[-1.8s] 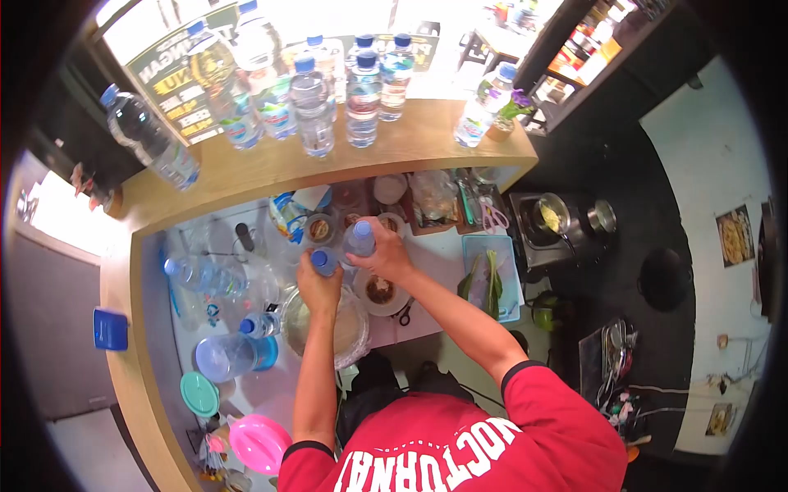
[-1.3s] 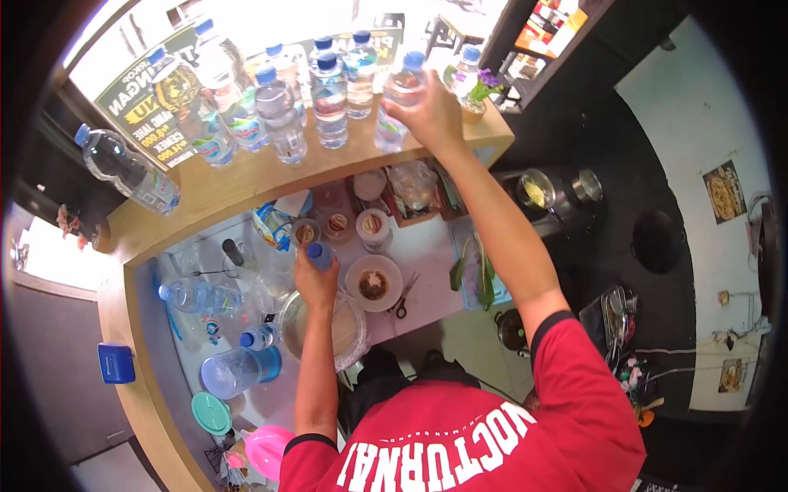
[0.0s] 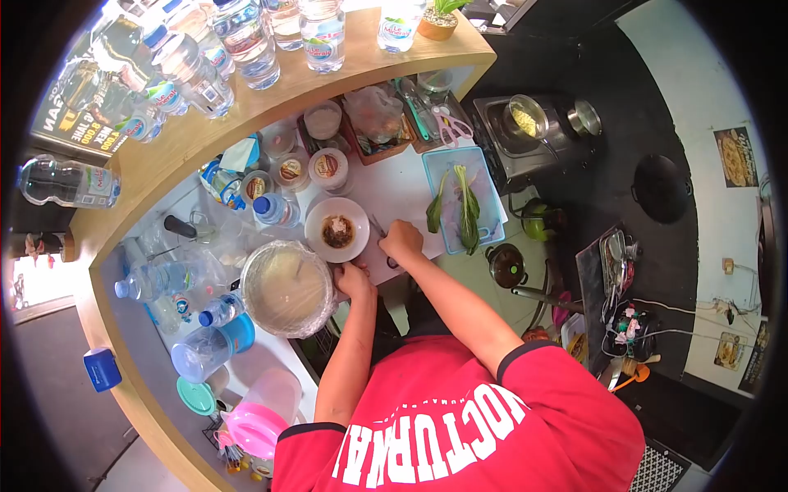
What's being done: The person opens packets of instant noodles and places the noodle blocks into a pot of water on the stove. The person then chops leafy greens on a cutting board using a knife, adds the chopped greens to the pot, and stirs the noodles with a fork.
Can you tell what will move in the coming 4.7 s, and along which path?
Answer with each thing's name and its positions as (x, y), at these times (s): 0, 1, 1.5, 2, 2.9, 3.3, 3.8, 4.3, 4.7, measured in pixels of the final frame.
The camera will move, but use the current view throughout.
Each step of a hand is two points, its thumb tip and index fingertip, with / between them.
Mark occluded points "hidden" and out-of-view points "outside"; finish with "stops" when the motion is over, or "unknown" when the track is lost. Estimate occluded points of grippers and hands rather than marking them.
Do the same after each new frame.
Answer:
white bowl with seasoning: (336, 229) (388, 234) (384, 226) stops
black-handled scissors: (384, 241) (410, 180) (392, 174) stops
leafy greens: (462, 207) (462, 207) (454, 192) (469, 200) (461, 188) (460, 190) (441, 191) stops
left hand: (342, 256)/(347, 257) (400, 257)/(404, 258) (394, 258)/(400, 260) (448, 200)/(443, 190) (459, 189)/(462, 186) (460, 193)/(466, 185) (397, 307)/(387, 299) (320, 347)/(275, 355) (329, 343)/(275, 353)
right hand: (386, 240)/(394, 236) (407, 174)/(416, 175) (445, 178)/(462, 173) (463, 210)/(477, 198) (491, 230)/(504, 222) (491, 229)/(505, 219) (488, 282)/(497, 267) (505, 237)/(502, 209) (498, 250)/(503, 209)

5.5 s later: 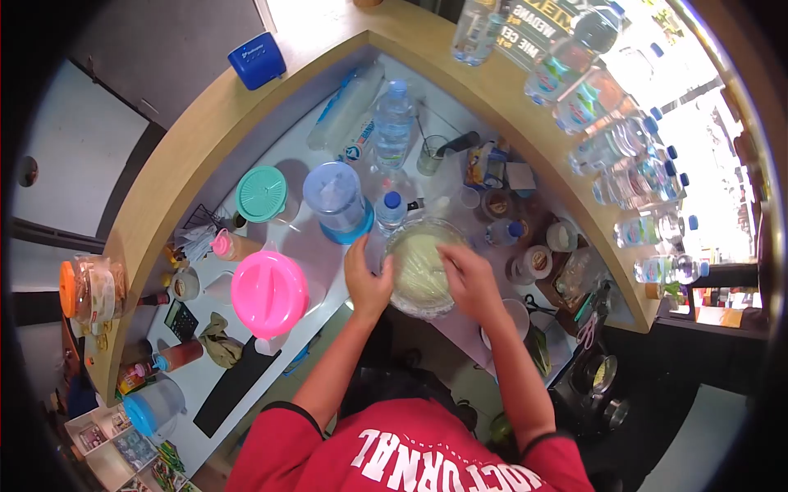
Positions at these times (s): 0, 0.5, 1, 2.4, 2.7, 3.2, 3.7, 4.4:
black-handled knife: hidden hidden hidden (577, 403) (549, 403) (551, 394) (548, 386) (543, 376)
left hand: (388, 258)/(364, 236) (400, 218)/(374, 193) (404, 219)/(374, 193) (538, 380)/(554, 369) (539, 367)/(556, 358) (545, 371)/(548, 367) (549, 369)/(550, 367) (549, 364)/(549, 362)
right hand: (449, 262)/(443, 250) (407, 202)/(408, 203) (407, 205)/(409, 206) (569, 427)/(569, 416) (545, 411)/(547, 405) (545, 401)/(548, 398) (538, 392)/(553, 383) (530, 388)/(548, 376)

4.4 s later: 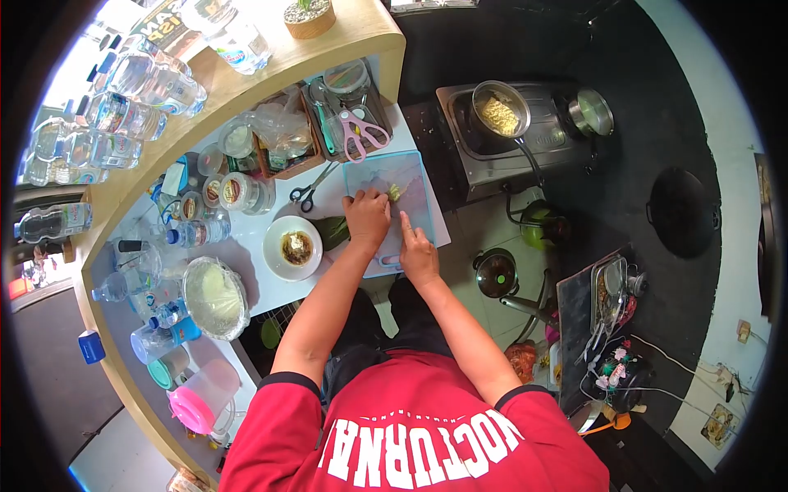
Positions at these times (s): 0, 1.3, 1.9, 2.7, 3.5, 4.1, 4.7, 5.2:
leafy greens: (355, 216) (345, 227) (342, 229) (343, 230) (360, 223) (364, 222) (370, 220) (378, 220)
black-handled knife: (401, 218) (413, 232) (401, 221) (395, 226) (397, 231) stops
left hand: (386, 203)/(384, 203) (390, 199)/(387, 199) (381, 207)/(380, 206) (378, 213)/(378, 210) (376, 220)/(374, 218) (375, 225)/(372, 213) (372, 218)/(371, 215) (380, 227)/(377, 216)
right hand: (408, 241)/(403, 212) (419, 252)/(413, 223) (406, 240)/(400, 215) (400, 246)/(397, 218) (401, 248)/(399, 227) (406, 253)/(403, 236) (410, 256)/(409, 240) (406, 249)/(404, 234)

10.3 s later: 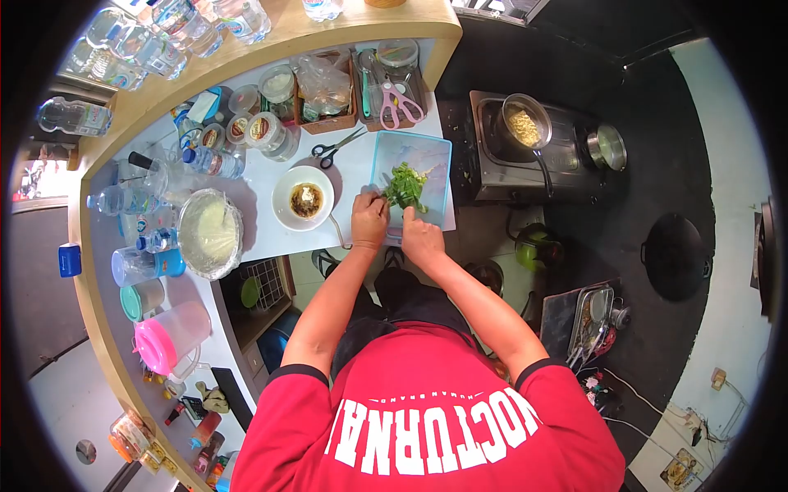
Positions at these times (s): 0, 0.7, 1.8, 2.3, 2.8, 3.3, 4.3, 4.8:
leafy greens: (404, 188) (406, 189) (407, 187) (407, 188) (407, 189) (405, 190) (434, 196) (500, 147)
light blue cutting board: (410, 188) (410, 188) (410, 188) (410, 188) (410, 188) (408, 190) (435, 196) (498, 149)
black-handled knife: (404, 208) (399, 207) (401, 211) (403, 213) (399, 214) (409, 217) (442, 230) (495, 167)
left hand: (385, 203)/(385, 200) (386, 209)/(389, 205) (380, 202)/(380, 198) (381, 204)/(379, 197) (380, 203)/(377, 192) (373, 236)/(359, 234) (401, 247)/(403, 238) (473, 191)/(473, 183)
right hand: (411, 229)/(412, 218) (410, 229)/(411, 220) (410, 231)/(411, 223) (411, 233)/(412, 221) (408, 235)/(409, 223) (416, 236)/(420, 225) (450, 244)/(455, 234) (504, 186)/(506, 175)

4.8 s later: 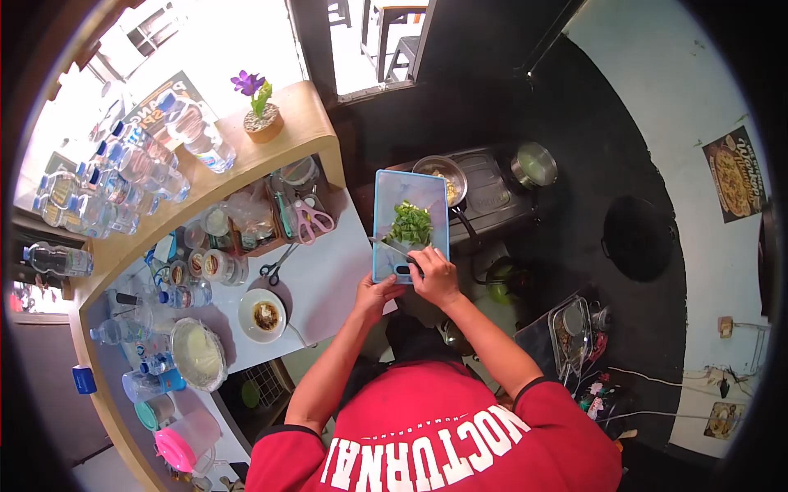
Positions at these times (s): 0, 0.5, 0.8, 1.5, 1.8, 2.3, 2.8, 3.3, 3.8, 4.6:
leafy greens: (410, 225) (419, 196) (428, 185) (445, 183) stops
light blue cutting board: (410, 226) (414, 209) (418, 202) (416, 202) (412, 198) (414, 208) (387, 252) (342, 301) (331, 301) (331, 301)
black-handled knife: (401, 252) (424, 212) (432, 202) (450, 186) (451, 207) (454, 189) (425, 227) (356, 283) (335, 289) (333, 288)
left hand: (393, 276)/(393, 267) (402, 253)/(401, 247) (405, 244)/(404, 238) (402, 241)/(400, 236) (399, 236)/(397, 232) (397, 247)/(395, 243) (364, 298)/(362, 291) (330, 346)/(331, 340) (312, 362)/(310, 355) (287, 423)/(289, 422)
right hand: (414, 265)/(413, 255) (438, 220)/(439, 212) (445, 206)/(447, 199) (463, 191)/(464, 186) (467, 207)/(467, 202) (462, 193)/(464, 189) (438, 232)/(438, 222) (363, 309)/(357, 288) (342, 324)/(337, 307) (277, 243)/(275, 234)

